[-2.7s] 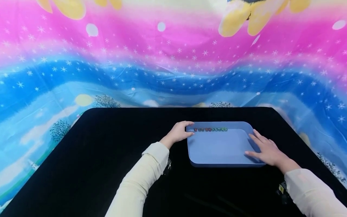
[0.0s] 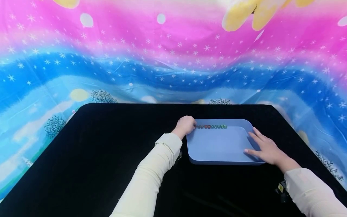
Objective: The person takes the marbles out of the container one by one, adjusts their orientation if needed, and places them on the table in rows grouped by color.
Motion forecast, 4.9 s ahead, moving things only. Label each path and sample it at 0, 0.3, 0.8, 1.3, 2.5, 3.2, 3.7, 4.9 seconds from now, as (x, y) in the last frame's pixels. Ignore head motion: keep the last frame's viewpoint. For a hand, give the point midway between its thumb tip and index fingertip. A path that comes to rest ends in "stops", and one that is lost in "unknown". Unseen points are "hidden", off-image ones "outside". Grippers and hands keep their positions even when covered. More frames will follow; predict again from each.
red glass marble: (195, 127) (195, 126) (195, 126) (195, 127) (195, 123) (186, 121) (178, 120) (169, 124)
left hand: (198, 127) (197, 127) (197, 128) (197, 128) (202, 126) (194, 123) (186, 122) (174, 128)

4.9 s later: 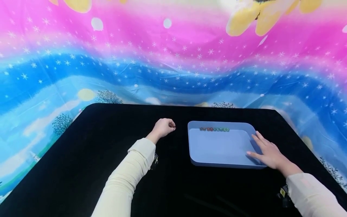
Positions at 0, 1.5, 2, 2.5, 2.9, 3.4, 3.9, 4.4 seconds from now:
left hand: (176, 129) (177, 130) (176, 129) (177, 128) (182, 128) (190, 126) (196, 126) (199, 126)

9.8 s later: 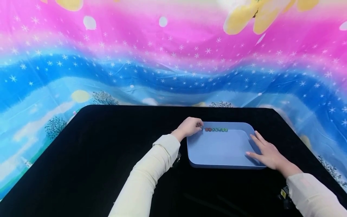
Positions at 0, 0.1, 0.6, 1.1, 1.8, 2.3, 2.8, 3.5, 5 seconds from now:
dark red glass marble: (199, 125) (198, 124) (192, 124) (183, 124) (174, 127) (168, 130) (161, 130) (159, 131) (159, 132)
left hand: (204, 127) (204, 127) (197, 127) (189, 126) (177, 128) (170, 131) (164, 130) (161, 132) (161, 131)

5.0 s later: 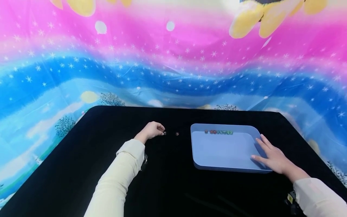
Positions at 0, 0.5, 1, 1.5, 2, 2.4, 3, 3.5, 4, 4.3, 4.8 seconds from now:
left hand: (166, 132) (164, 131) (169, 128) (185, 126) (198, 126) (205, 128) (208, 130) (212, 132) (210, 131) stops

